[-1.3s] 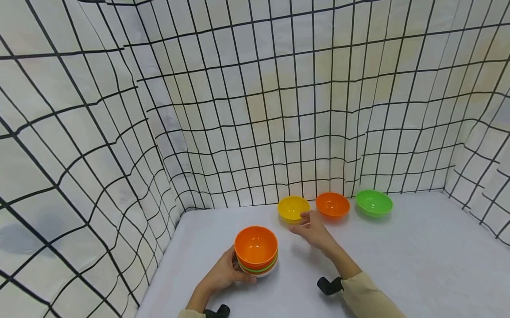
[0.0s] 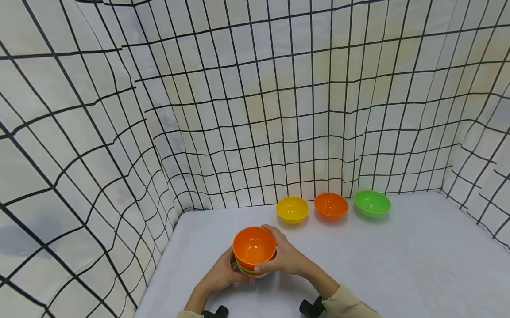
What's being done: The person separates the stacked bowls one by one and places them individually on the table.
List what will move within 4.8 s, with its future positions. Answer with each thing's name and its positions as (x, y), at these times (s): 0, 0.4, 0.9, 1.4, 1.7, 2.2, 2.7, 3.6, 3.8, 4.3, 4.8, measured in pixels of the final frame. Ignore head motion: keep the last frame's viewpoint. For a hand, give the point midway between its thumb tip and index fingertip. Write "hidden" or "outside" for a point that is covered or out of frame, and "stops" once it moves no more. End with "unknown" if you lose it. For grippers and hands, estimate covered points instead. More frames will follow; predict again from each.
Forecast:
orange plastic bowl: (254, 246) (254, 246) (257, 240) (266, 230) (273, 226) (288, 221) (319, 230) (371, 230) (376, 231) (386, 232) (390, 231)
right hand: (248, 243) (249, 242) (251, 237) (259, 228) (266, 224) (280, 220) (309, 228) (362, 231) (368, 230) (377, 232) (382, 230)

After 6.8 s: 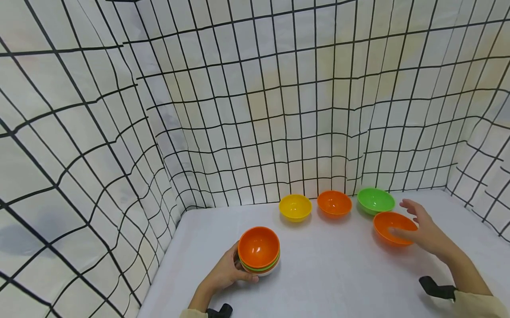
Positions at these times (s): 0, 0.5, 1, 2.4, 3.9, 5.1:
dark orange plastic bowl: (259, 247) (259, 247) (259, 247) (259, 247) (263, 236) (301, 228)
right hand: (383, 212) (325, 226) (271, 241) (251, 245) (255, 234) (293, 226)

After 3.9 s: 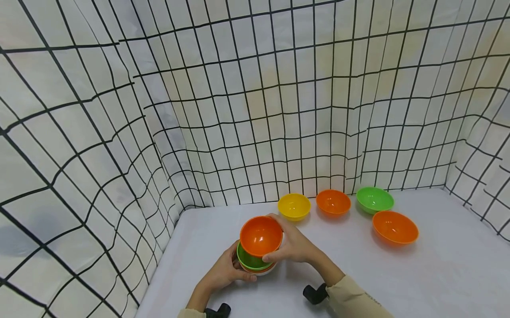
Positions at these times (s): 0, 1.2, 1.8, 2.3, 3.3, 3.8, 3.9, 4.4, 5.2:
dark orange plastic bowl: (261, 236) (300, 228) (323, 234) (334, 232) (342, 231) stops
right hand: (254, 233) (291, 225) (313, 232) (324, 230) (333, 230) (335, 230) unknown

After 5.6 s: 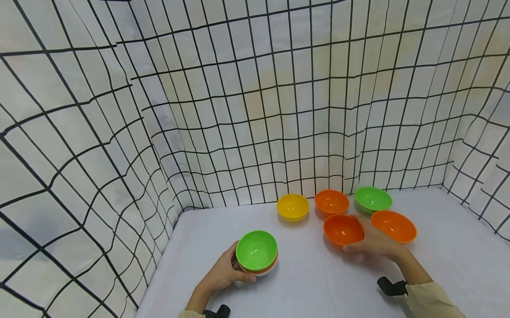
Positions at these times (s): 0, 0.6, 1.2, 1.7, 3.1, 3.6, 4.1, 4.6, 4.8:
green plastic bowl: (257, 250) (257, 250) (257, 250) (257, 250) (257, 249) (261, 242) (267, 238) (274, 228) (277, 223)
right hand: (334, 230) (332, 221) (297, 234) (264, 245) (250, 247) (253, 241) (260, 235) (267, 227) (270, 222)

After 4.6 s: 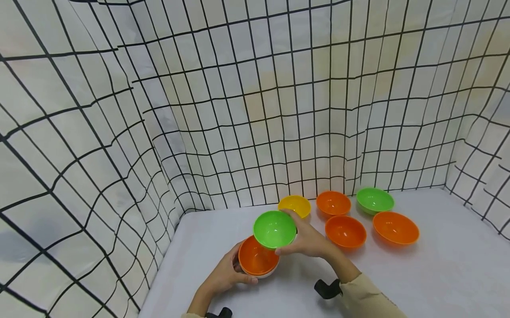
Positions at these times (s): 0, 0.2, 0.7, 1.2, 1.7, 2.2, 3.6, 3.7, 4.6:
green plastic bowl: (275, 230) (279, 224) (286, 220) (290, 226) (293, 233) (297, 237) (298, 236) (302, 234) (302, 234)
right hand: (268, 228) (272, 223) (278, 218) (284, 224) (286, 232) (288, 236) (289, 232) (288, 231) (258, 251)

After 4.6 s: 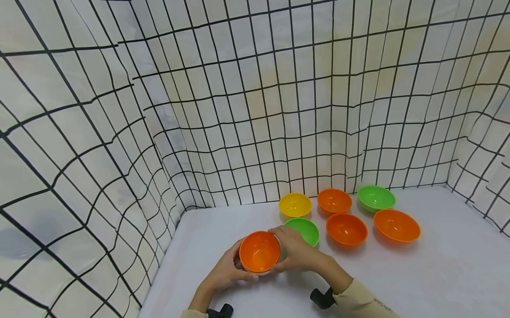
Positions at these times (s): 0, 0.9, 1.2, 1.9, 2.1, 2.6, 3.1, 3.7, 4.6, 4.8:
orange plastic bowl: (260, 252) (260, 254) (260, 253) (264, 242) (266, 239) (268, 239) (268, 243) (262, 254) (257, 247) (256, 246)
white plastic bowl: (263, 274) hidden hidden (256, 265) (255, 262) (251, 255) (243, 240) (248, 223) (253, 214) (253, 214)
left hand: (247, 254) (248, 255) (248, 255) (247, 255) (246, 254) (243, 251) (236, 240) (235, 225) (235, 220) (234, 219)
right hand: (259, 249) (253, 252) (253, 251) (257, 240) (259, 238) (260, 237) (261, 239) (256, 251) (251, 245) (250, 244)

